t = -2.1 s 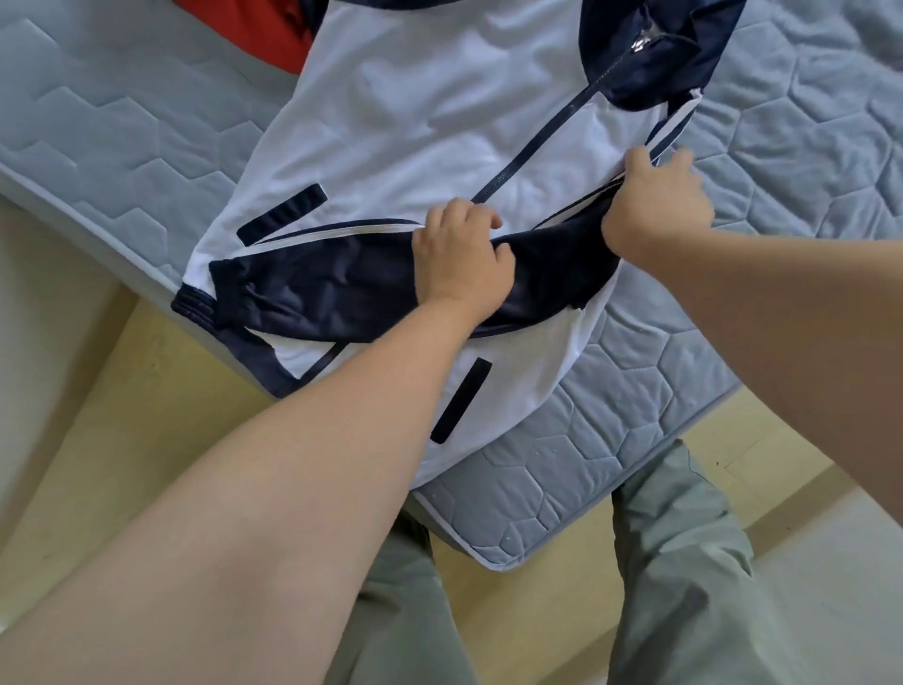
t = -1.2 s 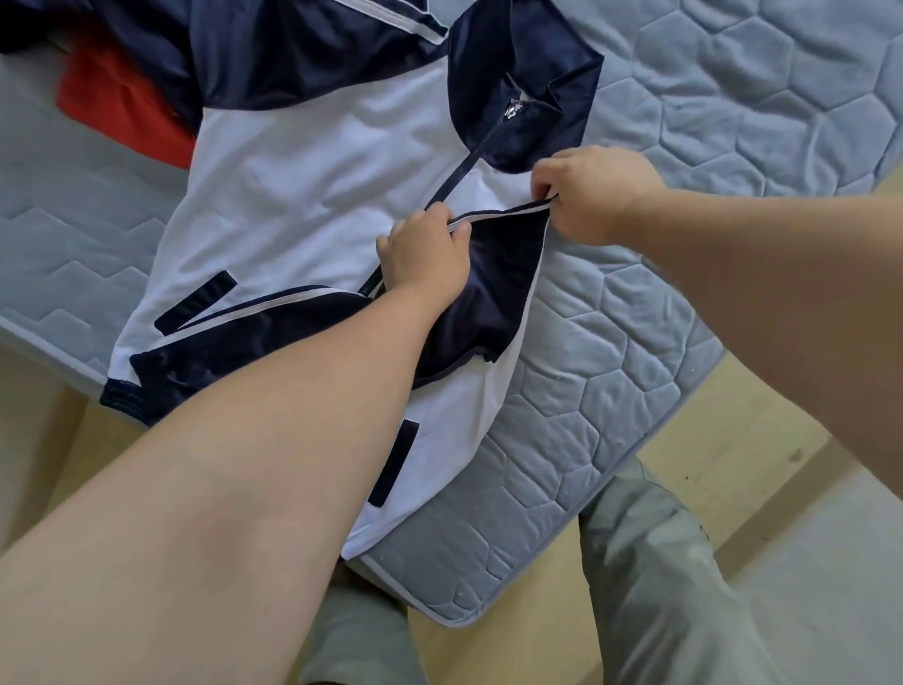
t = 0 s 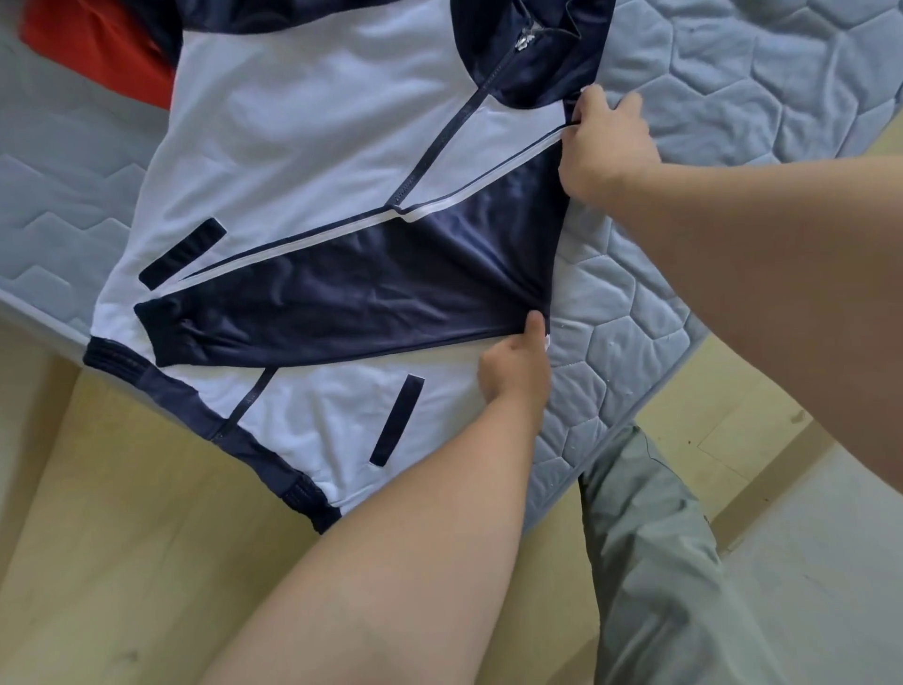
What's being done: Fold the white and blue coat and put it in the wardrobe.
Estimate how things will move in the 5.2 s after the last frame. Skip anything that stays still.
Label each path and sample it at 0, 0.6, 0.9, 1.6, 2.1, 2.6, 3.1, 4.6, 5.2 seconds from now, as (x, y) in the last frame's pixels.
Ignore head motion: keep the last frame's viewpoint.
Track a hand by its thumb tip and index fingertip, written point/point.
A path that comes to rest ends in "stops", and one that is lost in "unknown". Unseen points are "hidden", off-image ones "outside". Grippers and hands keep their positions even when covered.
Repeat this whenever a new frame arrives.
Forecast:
white and navy zip-up coat: (370, 212) (374, 215) (372, 219) (343, 236) (342, 215) (369, 172) (363, 186) (349, 240) (360, 259)
left hand: (532, 315)/(550, 352) (492, 317)/(506, 349) (328, 315)/(328, 335) (244, 361)/(193, 351) (281, 240)/(261, 208) (277, 53)/(271, 8) outside/(264, 8) (342, 283)/(386, 254) (293, 240)/(316, 224)
right hand: (584, 138)/(588, 125) (602, 110)/(597, 102) (569, 112)/(603, 99) (438, 275)/(448, 229) (393, 212)/(397, 198) outside (345, 21)/(325, 35) (334, 150)/(360, 104) (392, 226)/(368, 208)

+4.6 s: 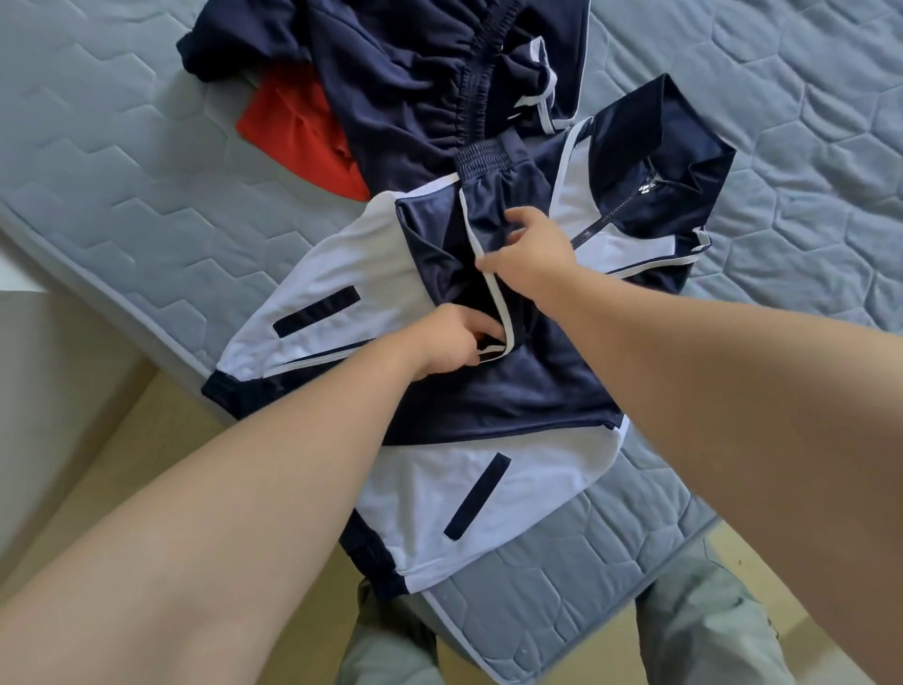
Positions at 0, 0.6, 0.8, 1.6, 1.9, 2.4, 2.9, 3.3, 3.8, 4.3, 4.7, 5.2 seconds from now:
white and navy zip-up coat: (473, 325) (475, 341) (472, 330) (468, 327) (460, 339) (472, 316) (489, 322) (486, 320) (478, 316) (463, 323) (516, 320) (519, 318)
left hand: (460, 361)/(501, 341) (424, 317)/(441, 305) (422, 287)/(446, 310) (375, 515)/(383, 490) (352, 498)/(342, 485) (404, 328)/(378, 336) (391, 194)/(399, 203) (393, 181)/(375, 194) (422, 445)/(400, 395) (438, 380)/(428, 352) (565, 184)/(552, 150) (548, 114)/(563, 101)
right hand: (480, 252)/(502, 216) (514, 319)/(488, 298) (506, 367)/(478, 366) (484, 405)/(488, 385) (459, 422)/(476, 415) (498, 333)/(516, 327) (543, 173)/(543, 189) (553, 173)/(567, 181) (443, 424)/(450, 364) (487, 370)/(496, 324) (692, 249)/(725, 242) (693, 244)/(696, 246)

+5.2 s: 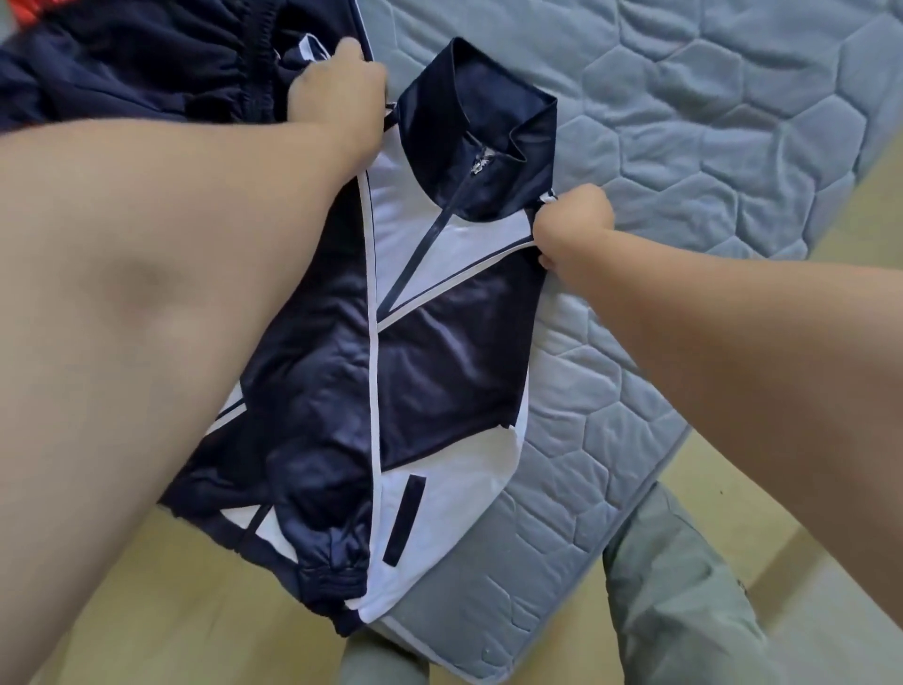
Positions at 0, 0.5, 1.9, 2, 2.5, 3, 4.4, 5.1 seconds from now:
white and navy zip-up coat: (388, 339) (348, 379) (278, 455) (278, 455) (290, 444) (286, 466) (267, 472) (279, 465)
left hand: (344, 120)/(360, 98) (301, 146)/(308, 151) (207, 492)/(200, 480) (207, 481)/(196, 487) (210, 466)/(172, 447) (207, 453)/(215, 435) (202, 517)/(204, 513) (207, 497)/(209, 489)
right hand: (546, 212)/(545, 216) (468, 278)/(479, 276) (328, 560)/(281, 550) (326, 558)/(284, 541) (312, 544)/(289, 519) (284, 514)/(310, 553) (238, 564)/(235, 557) (255, 540)/(262, 546)

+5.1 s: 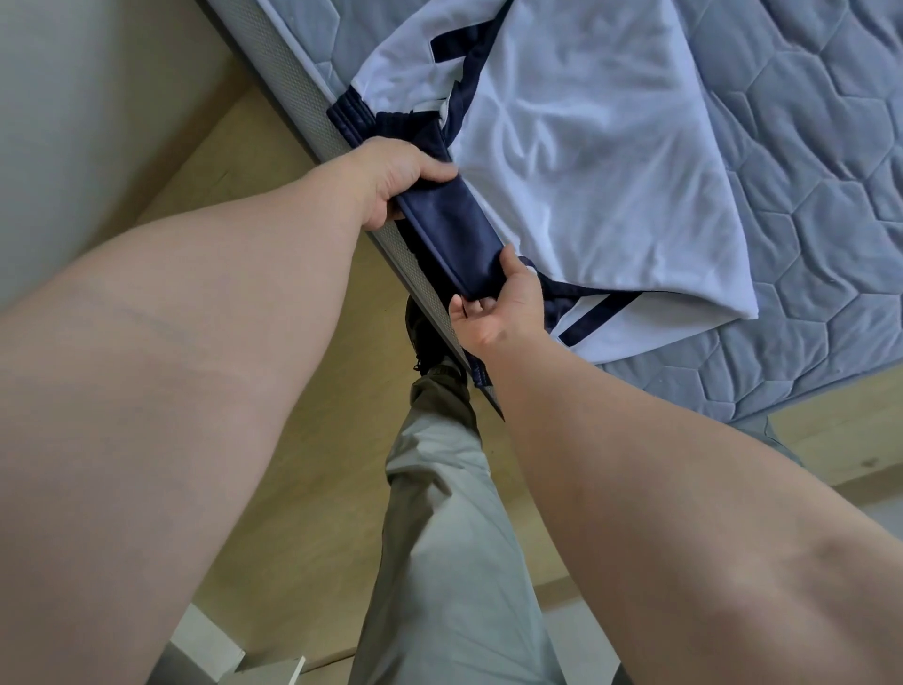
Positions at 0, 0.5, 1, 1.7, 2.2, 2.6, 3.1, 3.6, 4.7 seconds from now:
white and navy zip-up coat: (564, 177) (564, 184) (577, 186) (555, 177) (564, 167) (570, 162) (615, 235) (602, 278) (591, 267)
left hand: (461, 172)/(452, 169) (444, 168)/(412, 131) (543, 132)/(546, 108) (437, 74)/(387, 36) (372, 103)/(362, 98) (362, 104)/(363, 98) (416, 195)/(419, 224) (518, 358)/(487, 359) (594, 318)/(545, 232)
right hand: (490, 243)/(481, 257) (499, 278)/(494, 289) (646, 220)/(643, 221) outside outside outside outside (750, 290)/(740, 268) (642, 244)/(647, 184)

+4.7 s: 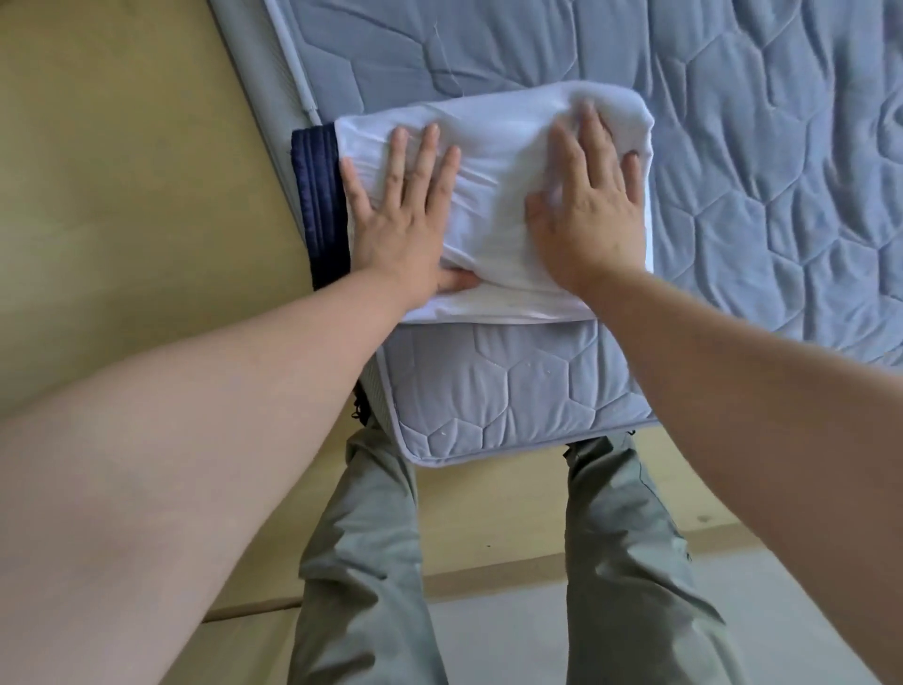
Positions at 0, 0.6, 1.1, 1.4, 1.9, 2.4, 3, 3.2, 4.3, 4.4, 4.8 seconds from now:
white and navy zip-up coat: (487, 205) (495, 204) (359, 177) hidden hidden hidden hidden hidden hidden hidden hidden
left hand: (478, 270)/(443, 142) (521, 300)/(499, 145) (397, 360)/(302, 164) outside unknown
right hand: (545, 193)/(567, 124) (600, 165)/(609, 194) outside/(372, 8) unknown

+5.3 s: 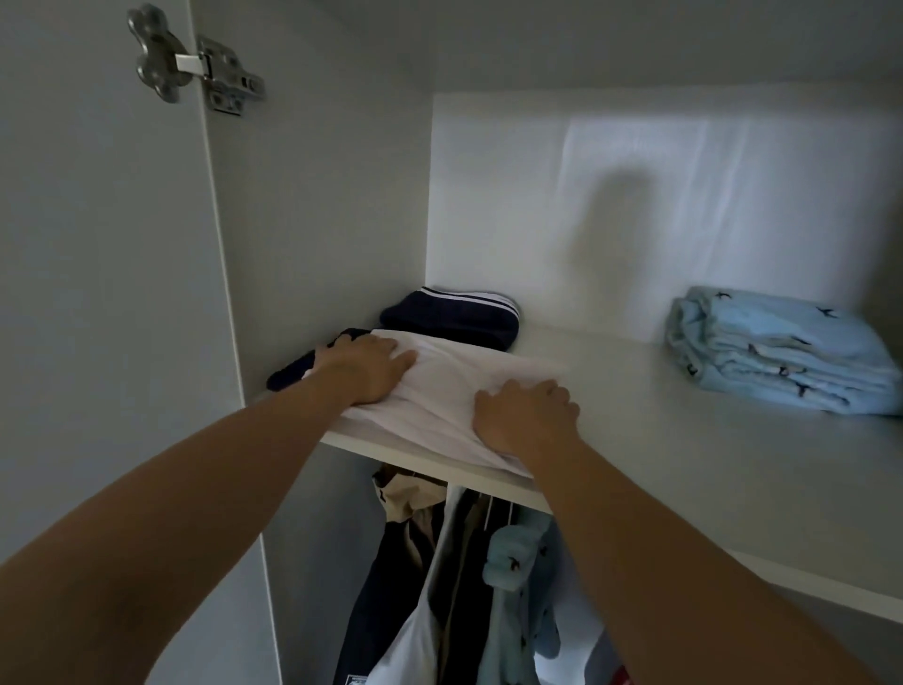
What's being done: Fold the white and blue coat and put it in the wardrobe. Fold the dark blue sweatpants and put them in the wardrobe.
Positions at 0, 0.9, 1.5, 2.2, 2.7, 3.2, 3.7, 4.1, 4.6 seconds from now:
white and navy zip-up coat: (437, 395) (409, 376) hidden hidden hidden hidden hidden hidden hidden
left hand: (411, 350)/(392, 342) (615, 442)/(628, 433) unknown
right hand: (486, 393)/(516, 395) (656, 418)/(648, 451) unknown

